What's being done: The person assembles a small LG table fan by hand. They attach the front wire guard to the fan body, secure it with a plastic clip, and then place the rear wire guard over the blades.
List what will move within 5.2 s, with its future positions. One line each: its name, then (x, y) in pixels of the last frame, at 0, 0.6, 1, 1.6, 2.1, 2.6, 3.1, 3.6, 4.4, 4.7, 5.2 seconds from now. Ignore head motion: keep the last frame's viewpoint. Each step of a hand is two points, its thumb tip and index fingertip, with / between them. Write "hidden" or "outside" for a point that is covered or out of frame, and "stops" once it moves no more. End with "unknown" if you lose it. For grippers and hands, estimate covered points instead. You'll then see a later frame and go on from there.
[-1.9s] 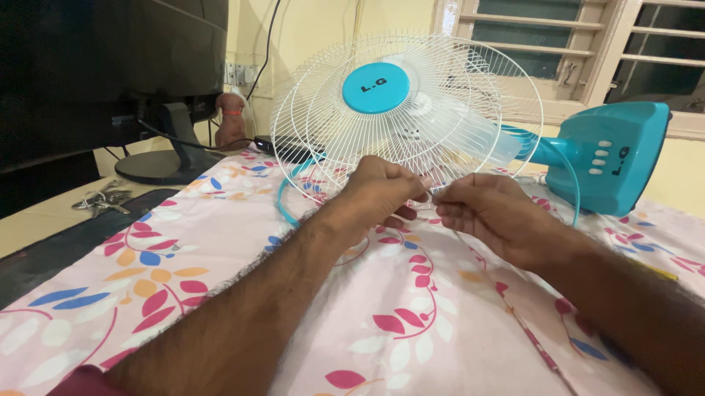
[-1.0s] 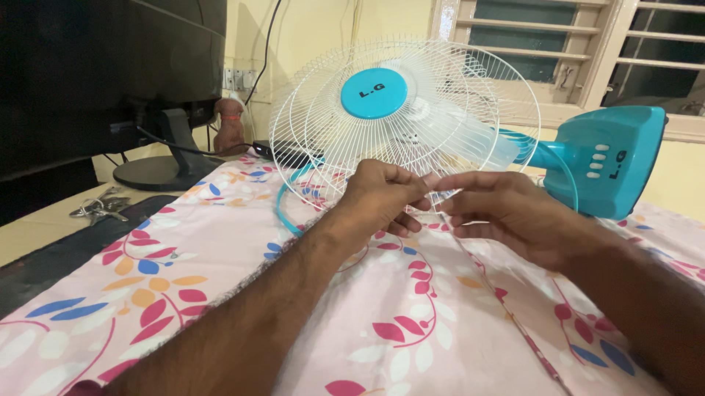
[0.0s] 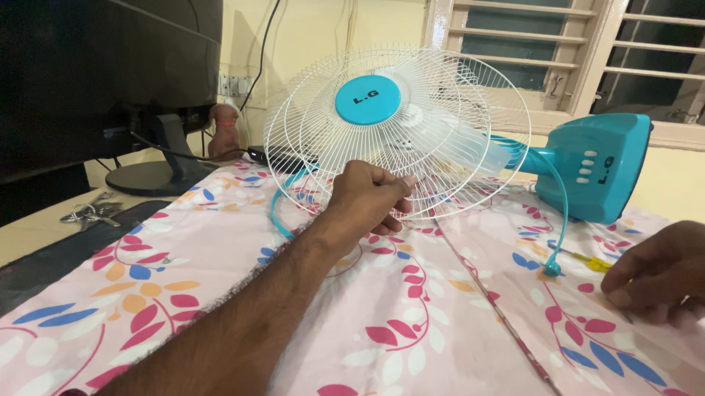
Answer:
teal plastic fan guard rim ring: (273, 207) (273, 207) (301, 243) (309, 199) (365, 240) (413, 223) (426, 216) (449, 221) (427, 221) (426, 216) (425, 214)
small metal screw: hidden (623, 313) (623, 313) (623, 313) (623, 313) (623, 313) (623, 313) (623, 313) (623, 313) (623, 313) (538, 252)
left hand: (414, 179)/(406, 198) (392, 166)/(379, 180) (284, 195)/(271, 188) (290, 187)/(292, 193) (375, 214)/(350, 228) (403, 244)/(400, 219) (431, 243)/(442, 213) (443, 226)/(443, 224) (433, 234)/(421, 241) (432, 229)/(424, 231) (426, 229)/(424, 225)
right hand: (616, 296)/(616, 290) (581, 240)/(590, 241) (560, 229)/(551, 226) (552, 187)/(543, 191) (476, 186)/(468, 192) (478, 203)/(475, 208) (492, 196)/(484, 196) (490, 200)/(482, 201) (507, 217)/(496, 201) (580, 225)/(581, 224) (633, 297)/(610, 288)

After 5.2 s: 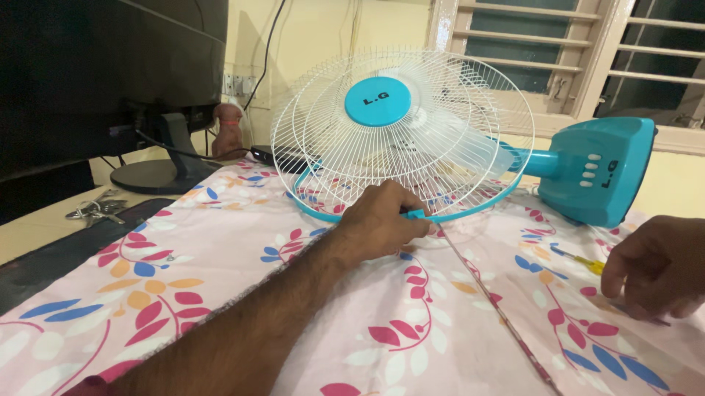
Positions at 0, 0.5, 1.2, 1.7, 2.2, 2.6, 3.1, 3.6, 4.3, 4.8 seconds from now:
small metal screw: (540, 256) (458, 195) (442, 216) (442, 217) (435, 226) (434, 223) (432, 225) hidden hidden hidden
left hand: (428, 231)/(426, 227) (428, 229)/(429, 221) (432, 227)/(424, 212) (430, 228)/(427, 215) (429, 235)/(429, 215) (434, 240)/(427, 221) (432, 239)/(426, 221) (428, 229)/(427, 207) (429, 222)/(407, 205) (424, 227)/(408, 214)
right hand: (634, 303)/(612, 293) (484, 186)/(473, 192) (465, 209)/(455, 216) (460, 212)/(452, 218) (457, 219)/(449, 219) (455, 219)/(448, 219) (452, 219)/(446, 224) (450, 220)/(442, 222) (450, 219)/(440, 213) (582, 267)/(578, 263)

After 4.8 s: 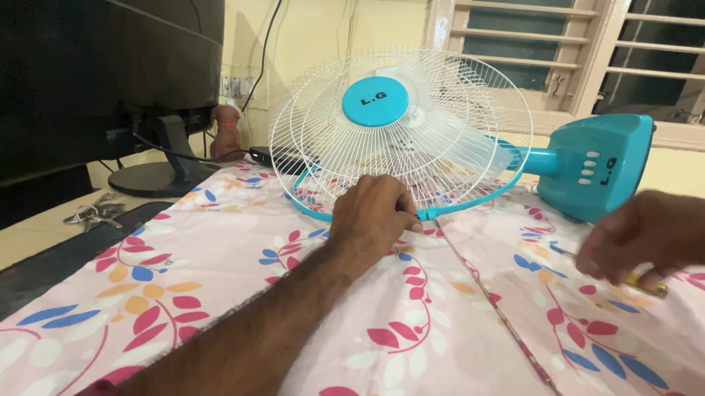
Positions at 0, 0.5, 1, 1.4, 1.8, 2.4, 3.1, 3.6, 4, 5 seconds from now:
left hand: (420, 225)/(404, 214) (407, 212)/(406, 207) (400, 207)/(403, 203) (411, 203)/(414, 203) (413, 208)/(405, 207) (397, 193)/(381, 194) (405, 210)/(407, 195) (413, 216)/(412, 201) (413, 210)/(412, 198) (409, 209)/(411, 204)
right hand: (579, 263)/(576, 259) (558, 265)/(558, 262) (419, 197)/(420, 178) (430, 200)/(428, 180) (426, 213)/(420, 184) (432, 218)/(429, 195) (430, 216)/(425, 198) (429, 218)/(424, 200) (429, 218)/(425, 199) (442, 213)/(446, 201)

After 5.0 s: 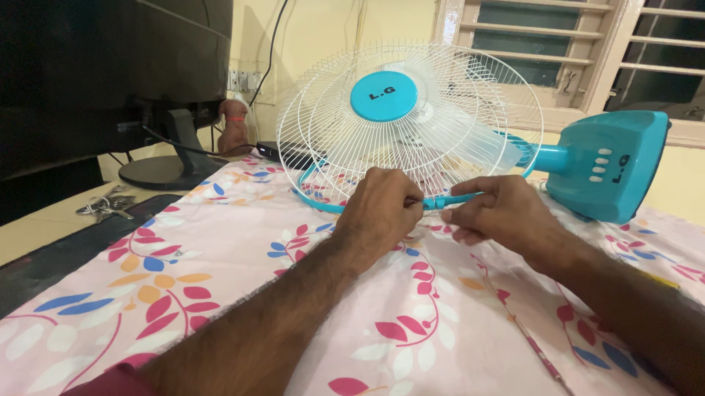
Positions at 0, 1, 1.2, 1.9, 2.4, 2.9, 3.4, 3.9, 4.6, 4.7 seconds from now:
left hand: (419, 205)/(421, 200) (408, 205)/(407, 198) (408, 205)/(408, 197) (409, 211)/(409, 203) (414, 208)/(410, 198) (413, 206)/(412, 195) (409, 205)/(409, 192) (412, 202)/(416, 198) (407, 206)/(409, 201) (407, 206)/(409, 202)

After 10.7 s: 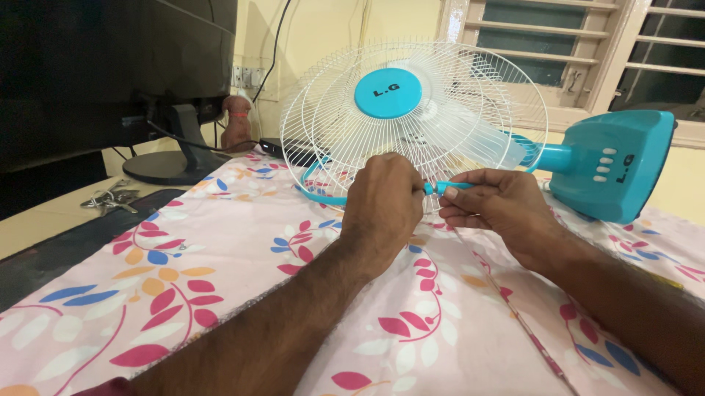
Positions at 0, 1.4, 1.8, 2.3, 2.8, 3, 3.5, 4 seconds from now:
left hand: (418, 189)/(416, 191) (416, 193)/(409, 195) (430, 201)/(413, 192) (427, 189)/(416, 194) (425, 199)/(414, 192) (429, 195)/(414, 196) (410, 206)/(415, 185) (407, 205)/(407, 201)

